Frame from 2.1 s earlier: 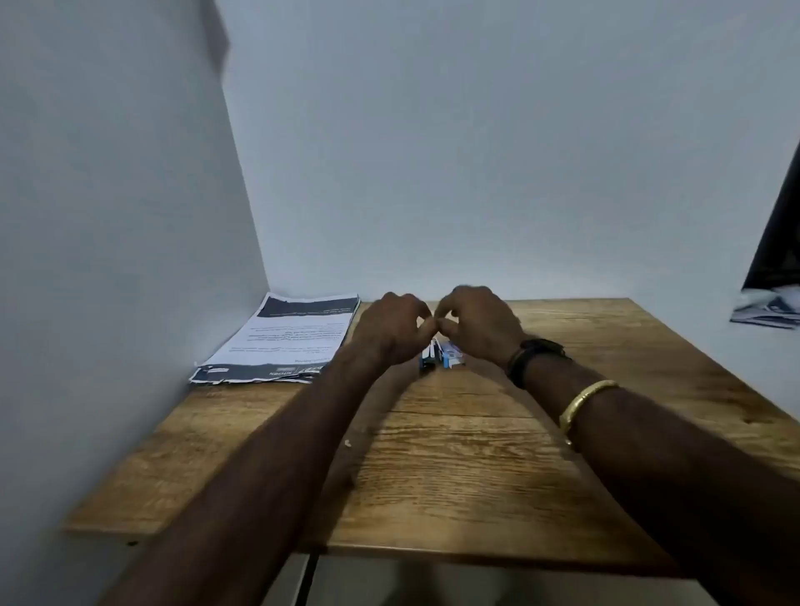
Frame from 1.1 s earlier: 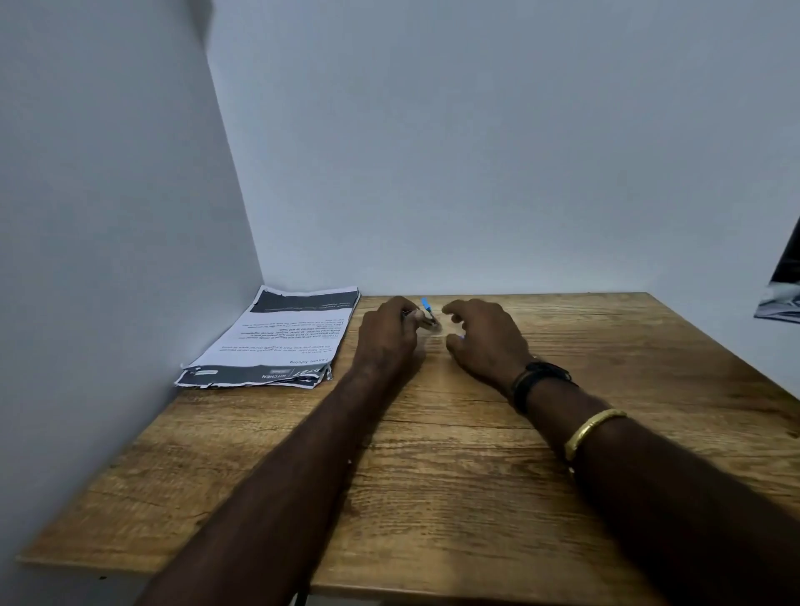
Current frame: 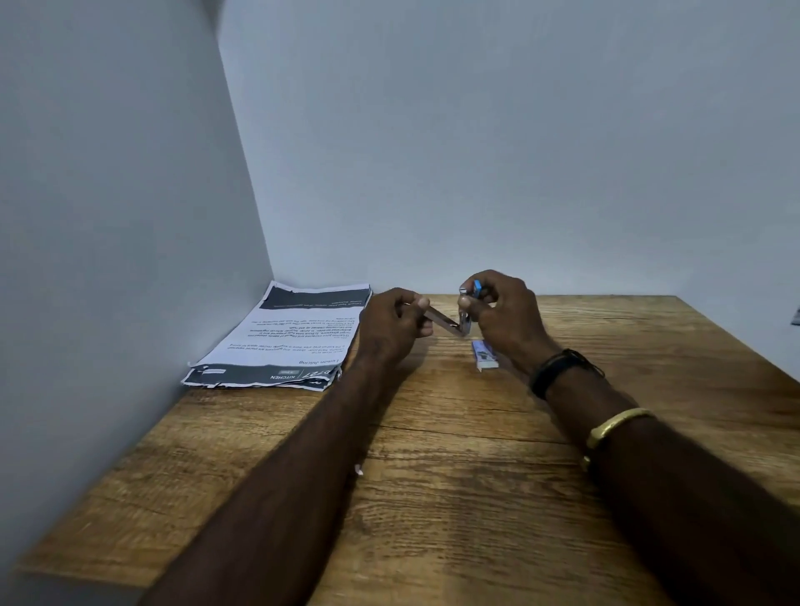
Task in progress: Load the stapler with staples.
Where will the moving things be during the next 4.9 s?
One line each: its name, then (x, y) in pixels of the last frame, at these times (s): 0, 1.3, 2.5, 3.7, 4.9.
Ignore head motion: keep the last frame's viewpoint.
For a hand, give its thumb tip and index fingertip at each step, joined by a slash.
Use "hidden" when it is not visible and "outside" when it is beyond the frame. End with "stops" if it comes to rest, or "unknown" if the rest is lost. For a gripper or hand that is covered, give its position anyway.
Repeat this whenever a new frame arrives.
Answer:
left hand: (421, 300)/(421, 306) (477, 302)/(454, 323) (461, 301)/(462, 311) (458, 332)/(452, 317) (457, 334)/(453, 318)
right hand: (465, 300)/(464, 295) (476, 320)/(472, 308) (481, 326)/(477, 312) (476, 320)/(484, 308) (468, 316)/(475, 326)

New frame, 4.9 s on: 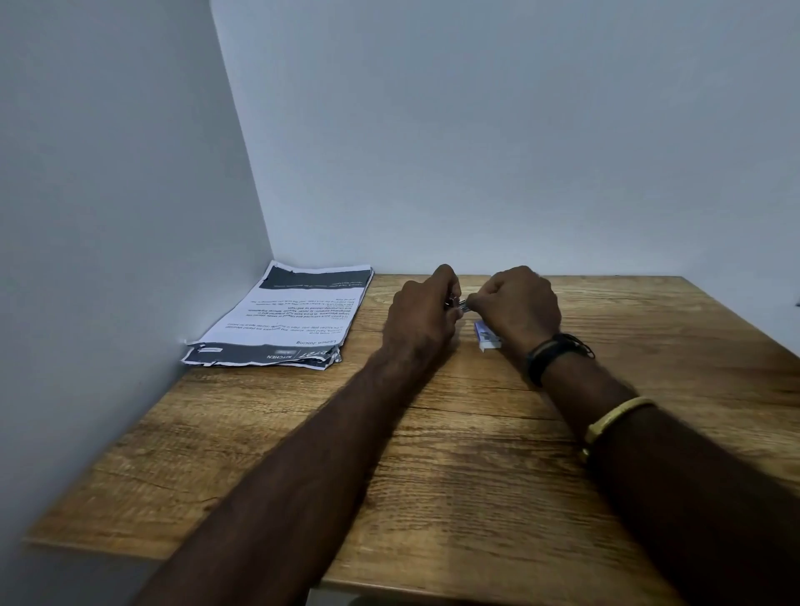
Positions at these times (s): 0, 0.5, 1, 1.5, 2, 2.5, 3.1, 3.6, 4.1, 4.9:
metal stapler with blue tips: (460, 306) (470, 309) (471, 310) (440, 317) (437, 324) (446, 321) (427, 323) stops
small blue and white staple box: (486, 335) (486, 335) (486, 335) hidden hidden hidden (469, 295) (441, 277) (431, 278) (434, 280)
left hand: (461, 312)/(457, 297) (464, 321)/(466, 303) (458, 319)/(457, 302) (432, 326)/(428, 311) (436, 329)/(428, 311) (436, 325)/(432, 308) (444, 274)/(439, 272) (443, 275)/(424, 279) (432, 274)/(422, 281) (433, 276)/(424, 282)
right hand: (472, 295)/(479, 305) (463, 307)/(489, 307) (472, 297)/(488, 307) (448, 338)/(445, 339) (451, 316)/(448, 321) (474, 332)/(478, 321) (465, 306)/(467, 277) (448, 289)/(450, 263) (453, 286)/(456, 269) (471, 279)/(458, 278)

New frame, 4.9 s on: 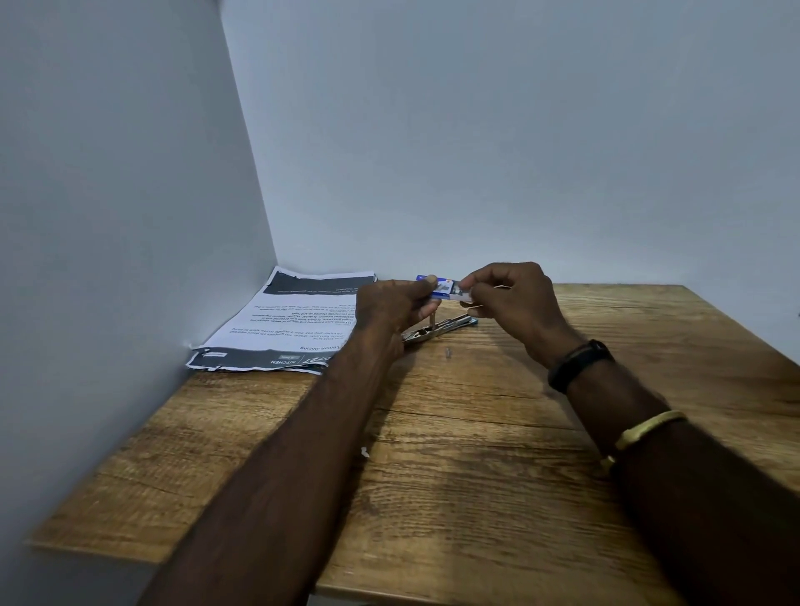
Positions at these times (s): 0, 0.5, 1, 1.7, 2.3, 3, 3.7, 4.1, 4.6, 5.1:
small blue and white staple box: (438, 287) (439, 293) (441, 294) (434, 291) (434, 290) (431, 290) (447, 297) (447, 295) (451, 297) (454, 298)
short strip of staples: hidden hidden (464, 293) (476, 319) (472, 350) stops
left hand: (437, 283)/(427, 289) (439, 290)/(429, 295) (443, 291)/(431, 297) (435, 285)/(422, 293) (435, 288)/(424, 294) (433, 286)/(419, 293) (449, 296)/(440, 299) (448, 292)/(437, 296) (450, 289)/(435, 294) (453, 292)/(441, 293)
right hand: (474, 287)/(462, 285) (462, 298)/(458, 296) (467, 286)/(465, 290) (482, 310)/(484, 311) (478, 331)/(473, 332) (453, 351)/(448, 345) (465, 298)/(463, 290) (474, 284)/(471, 281) (467, 299)/(469, 290) (468, 301)/(472, 293)

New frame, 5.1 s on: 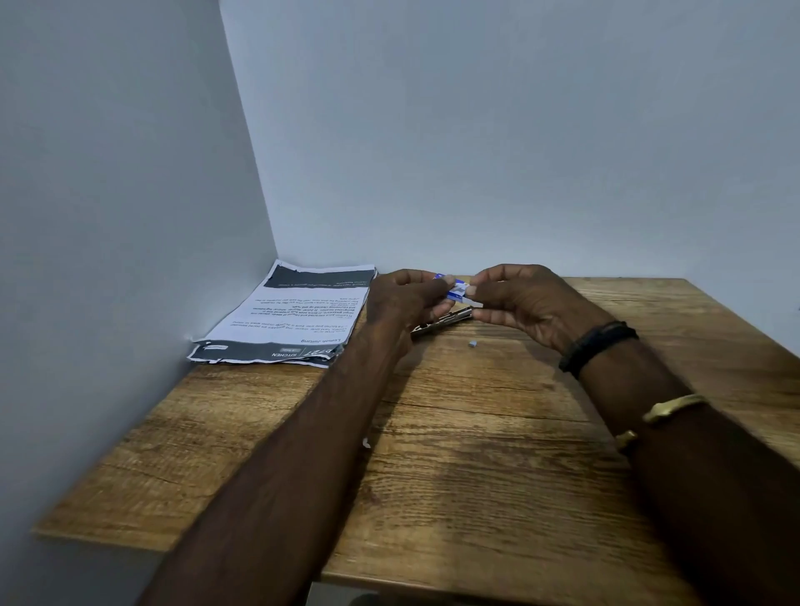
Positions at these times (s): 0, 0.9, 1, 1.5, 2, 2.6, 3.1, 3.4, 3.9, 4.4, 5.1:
metal stapler with blue tips: (438, 322) (438, 322) (438, 322) (471, 318) (464, 321) (460, 325) (465, 329) (462, 328) (455, 331) (456, 332) (466, 333)
small blue and white staple box: (455, 290) (483, 299) (494, 308) (523, 346) (527, 355) stops
short strip of staples: (472, 342) (472, 342) (472, 342) (472, 342) (472, 342) (470, 320) (471, 312) (472, 313) (463, 323) (465, 325) hidden
left hand: (453, 284)/(442, 286) (445, 276)/(446, 286) (436, 282)/(440, 286) (457, 317)/(439, 287) (436, 327)/(438, 320) (451, 328)/(444, 319) (456, 328)/(452, 320) (452, 325)/(452, 320) (455, 328)/(454, 319) (458, 336)/(455, 322) (459, 334)/(455, 320)
right hand: (469, 293)/(473, 286) (486, 306)/(486, 289) (494, 321)/(497, 302) (526, 362)/(523, 341) (500, 330)/(495, 319) (480, 319)/(470, 321) (480, 307)/(468, 308) (479, 316)/(469, 307) (467, 330)/(464, 321) (469, 333)/(467, 321) (486, 334)/(475, 326)

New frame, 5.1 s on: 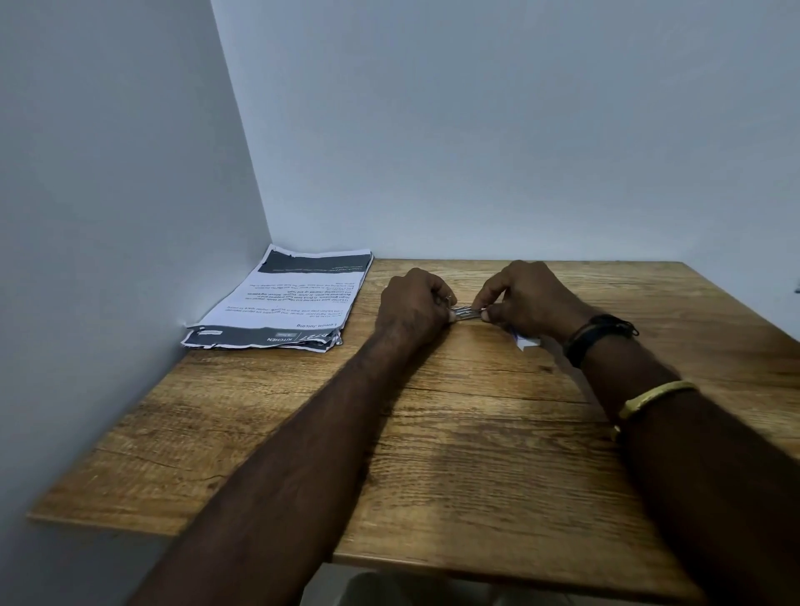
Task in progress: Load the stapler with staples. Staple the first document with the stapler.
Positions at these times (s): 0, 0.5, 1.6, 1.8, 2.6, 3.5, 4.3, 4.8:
metal stapler with blue tips: (464, 314) (467, 313) (461, 305) (462, 293) (459, 292) (450, 309) (468, 320) (468, 320)
left hand: (456, 318)/(452, 304) (455, 302)/(455, 299) (449, 308)/(442, 301) (452, 297)/(420, 298) (449, 263)/(449, 277) (440, 288)/(437, 298) (293, 290)/(289, 280) (299, 294)/(286, 285)
right hand: (483, 318)/(473, 310) (491, 316)/(488, 311) (490, 310)/(489, 303) (495, 292)/(494, 286) (461, 287)/(458, 251) (438, 328)/(454, 305) (352, 287)/(363, 280) (345, 281)/(355, 273)

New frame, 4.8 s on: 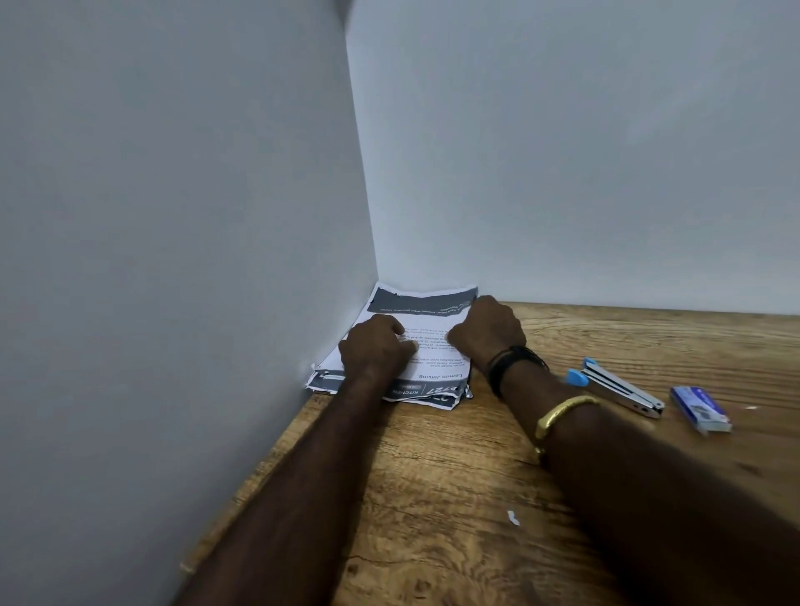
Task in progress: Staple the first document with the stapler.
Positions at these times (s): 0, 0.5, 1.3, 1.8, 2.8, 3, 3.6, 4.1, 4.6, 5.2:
metal stapler with blue tips: (619, 389) (619, 389) (619, 389) (619, 389) (623, 361) (626, 331) (578, 277) (549, 269) (564, 265) (575, 266)
printed document with dark bands: (419, 344) (432, 333) (598, 351) (623, 334) (577, 349) (589, 358) (626, 374) (603, 373) (617, 379) (608, 385)
left hand: (415, 340)/(400, 330) (384, 313)/(374, 304) (487, 307)/(477, 282) (490, 273)/(503, 294) (491, 331)/(492, 312) (508, 323)/(490, 315) (543, 315)/(511, 312) (528, 317)/(519, 316) (529, 313)/(523, 316) (535, 322)/(529, 323)
right hand: (462, 329)/(471, 320) (482, 309)/(498, 294) (640, 294)/(647, 293) (686, 296)/(680, 306) (623, 367)/(631, 356) (629, 323)/(631, 324) (579, 299)/(567, 282) (550, 291)/(541, 264) (557, 280)/(556, 268) (566, 266)/(560, 272)

